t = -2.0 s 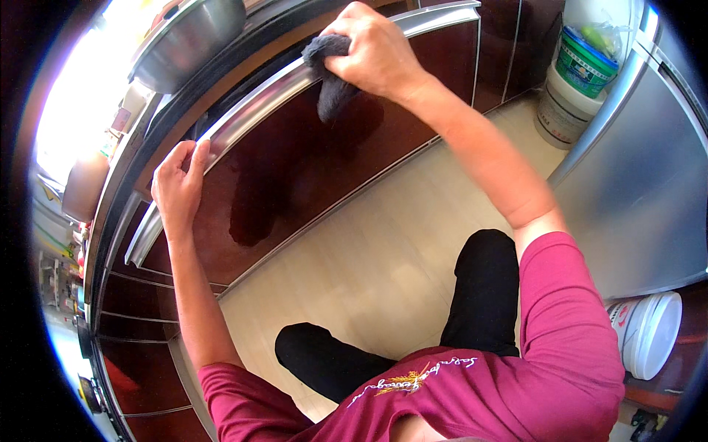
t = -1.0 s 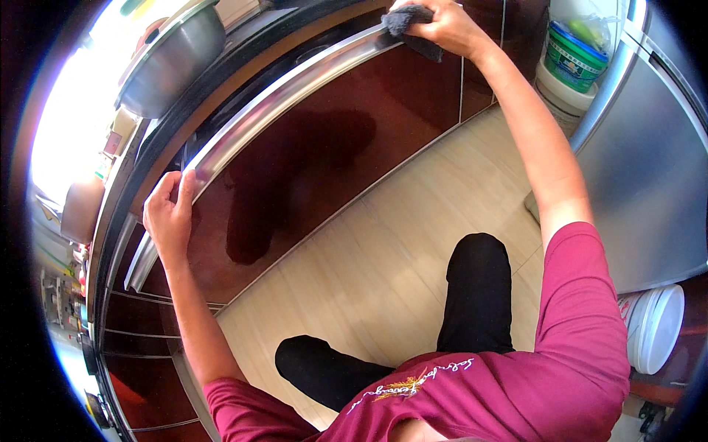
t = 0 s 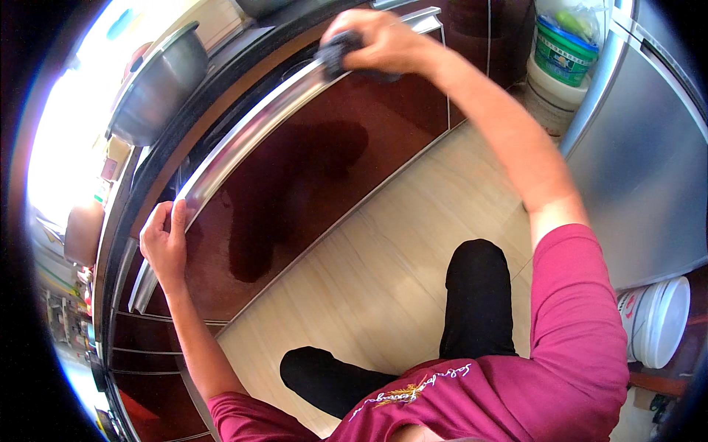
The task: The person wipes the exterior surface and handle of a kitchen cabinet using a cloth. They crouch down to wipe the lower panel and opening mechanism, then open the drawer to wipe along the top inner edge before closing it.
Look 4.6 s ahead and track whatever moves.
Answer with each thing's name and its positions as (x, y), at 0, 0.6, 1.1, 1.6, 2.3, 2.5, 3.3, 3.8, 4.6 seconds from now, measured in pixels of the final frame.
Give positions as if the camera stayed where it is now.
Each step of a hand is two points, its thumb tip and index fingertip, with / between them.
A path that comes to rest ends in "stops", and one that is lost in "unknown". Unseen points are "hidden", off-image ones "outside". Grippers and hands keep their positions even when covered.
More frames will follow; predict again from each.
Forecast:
dark grey cleaning cloth: (341, 53) (320, 62) (300, 70) (304, 65) (398, 39) (388, 35) (317, 75) (333, 72) (345, 67)
right hand: (342, 61)/(327, 44) (324, 69)/(315, 53) (302, 81)/(293, 62) (307, 77)/(297, 58) (384, 46)/(412, 24) (373, 47)/(402, 19) (322, 80)/(327, 51) (328, 67)/(336, 50) (338, 53)/(351, 34)

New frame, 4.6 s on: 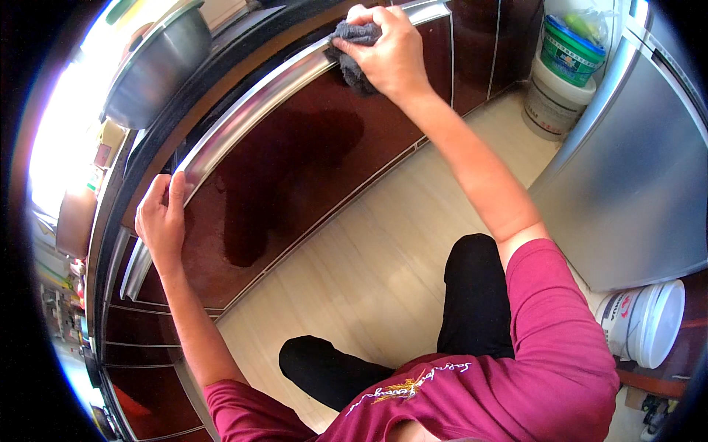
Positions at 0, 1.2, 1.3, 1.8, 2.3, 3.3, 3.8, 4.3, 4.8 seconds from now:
dark grey cleaning cloth: (356, 51) (395, 28) (351, 48) (357, 60) (386, 50) (327, 73) (398, 40) (303, 98) (394, 64)
right hand: (350, 36)/(364, 18) (370, 22)/(379, 12) (340, 31)/(349, 24) (350, 26)/(359, 20) (366, 21)/(378, 16) (315, 55)/(315, 39) (378, 22)/(388, 9) (306, 124)/(293, 95) (370, 73)/(370, 49)

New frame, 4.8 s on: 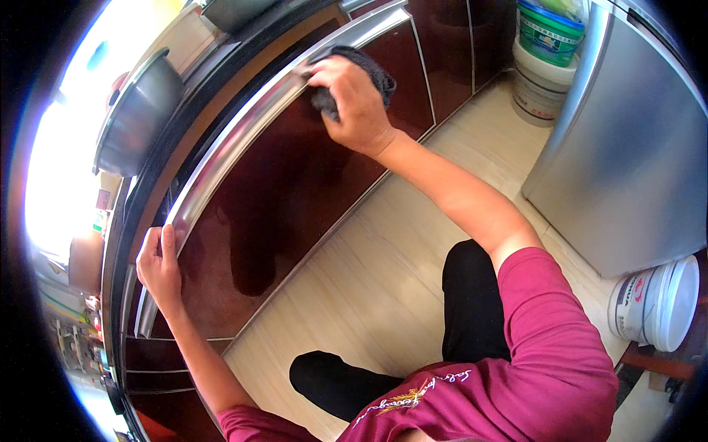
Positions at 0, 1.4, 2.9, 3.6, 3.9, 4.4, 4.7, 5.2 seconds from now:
dark grey cleaning cloth: (352, 82) (400, 33) (230, 169) (271, 109) (292, 105) (406, 96) (281, 109) (403, 139)
large maroon drawer with silver handle: (284, 182) (277, 198) (277, 199) (280, 195) (279, 191) (284, 189) stops
left hand: (165, 224)/(169, 236) (170, 228)/(171, 245) (169, 225)/(172, 241) (168, 218)/(172, 228) (167, 218)/(171, 229) (165, 216)/(170, 224) (164, 219)/(168, 227) (164, 211)/(170, 219)
right hand: (331, 94)/(323, 72) (403, 15)/(427, 5) (226, 170)/(201, 148) (265, 125)/(277, 69) (292, 99)/(287, 53) (413, 83)/(438, 75) (287, 114)/(304, 69) (410, 125)/(430, 119)

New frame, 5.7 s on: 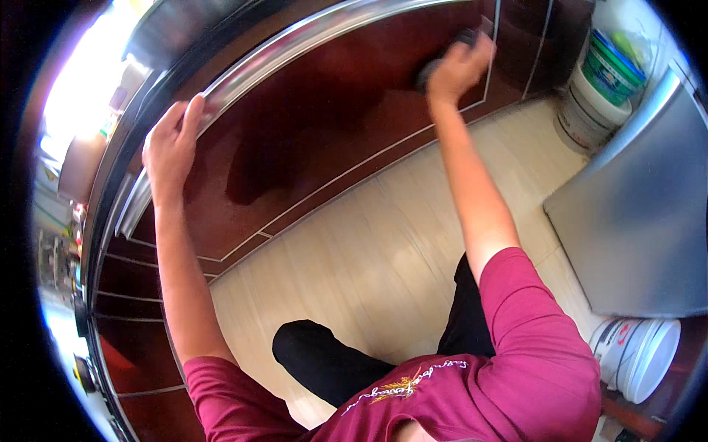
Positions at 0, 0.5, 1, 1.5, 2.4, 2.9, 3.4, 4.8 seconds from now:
dark grey cleaning cloth: (447, 61) (250, 127) (446, 94) (379, 108) (284, 168) (457, 120) (408, 149) (442, 129)
large maroon drawer with silver handle: (315, 119) (299, 116) (300, 107) (302, 107) (275, 132) (288, 130) (291, 124) (302, 104)
left hand: (198, 99)/(199, 107) (197, 104)/(193, 93) (198, 100)/(195, 89) (190, 105)/(191, 91) (200, 99)/(200, 108) (204, 107)/(197, 94) (203, 115)/(184, 89) (322, 238)/(324, 237)
right hand: (454, 44)/(478, 34) (269, 129)/(242, 123) (459, 79)/(477, 82) (373, 112)/(393, 87) (314, 165)/(288, 171) (463, 111)/(452, 103) (416, 133)/(403, 133) (442, 122)/(440, 115)

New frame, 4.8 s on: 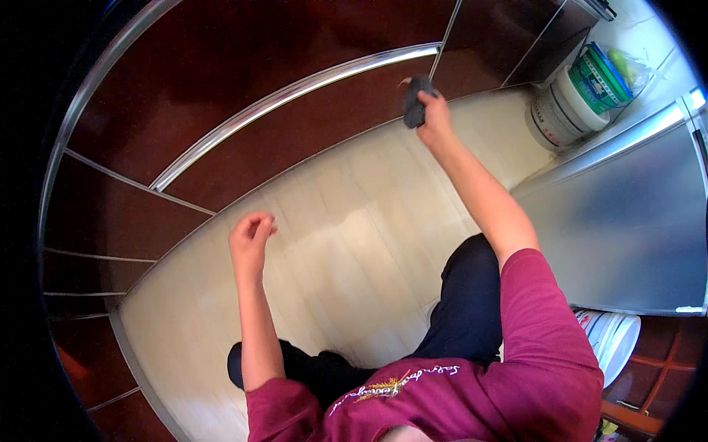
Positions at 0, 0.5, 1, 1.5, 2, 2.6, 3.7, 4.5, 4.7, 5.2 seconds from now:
dark grey cleaning cloth: (417, 101) (391, 63) (439, 53) (404, 61) (282, 105) (304, 84) (433, 53) (401, 60) (285, 99) (394, 34)
left hand: (267, 217)/(269, 216) (260, 240)/(265, 241) (274, 236)/(280, 239) (283, 233)/(289, 235) (289, 232)/(297, 235) (268, 240)/(277, 241) (272, 235)/(280, 237) (278, 231)/(288, 233) (276, 225)/(285, 227) (254, 226)/(265, 228)
right hand: (419, 92)/(417, 85) (381, 72)/(387, 66) (436, 65)/(439, 58) (411, 73)/(409, 57) (300, 124)/(289, 104) (297, 107)/(303, 77) (422, 52)/(425, 45) (396, 59)/(400, 48) (287, 112)/(280, 93) (376, 36)/(388, 23)

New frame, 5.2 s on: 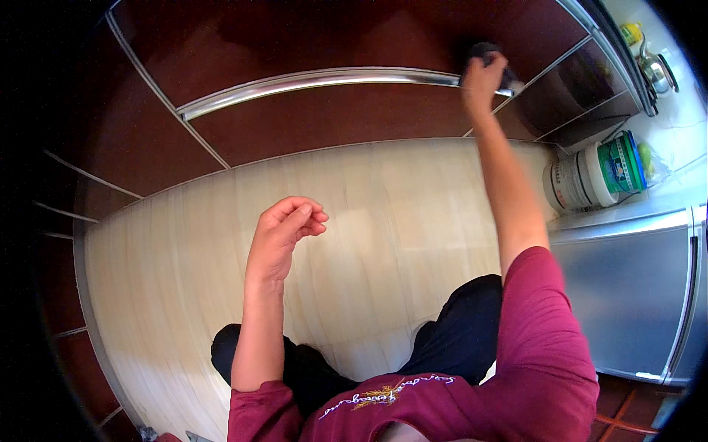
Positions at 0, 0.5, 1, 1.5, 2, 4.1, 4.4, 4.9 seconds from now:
dark grey cleaning cloth: (488, 65) (407, 74) (384, 80) (386, 85) (382, 88) (392, 85) (360, 88) (371, 89)
left hand: (304, 204)/(313, 209) (278, 201)/(290, 204) (273, 199)/(285, 202) (273, 195)/(286, 199) (266, 194)/(280, 197) (256, 195)/(271, 195) stops
right hand: (471, 60)/(486, 53) (406, 89)/(400, 69) (393, 90)/(384, 71) (396, 92)/(392, 73) (392, 81)/(395, 66) (399, 66)/(399, 65) (373, 67)/(378, 64) (385, 67)/(390, 64)

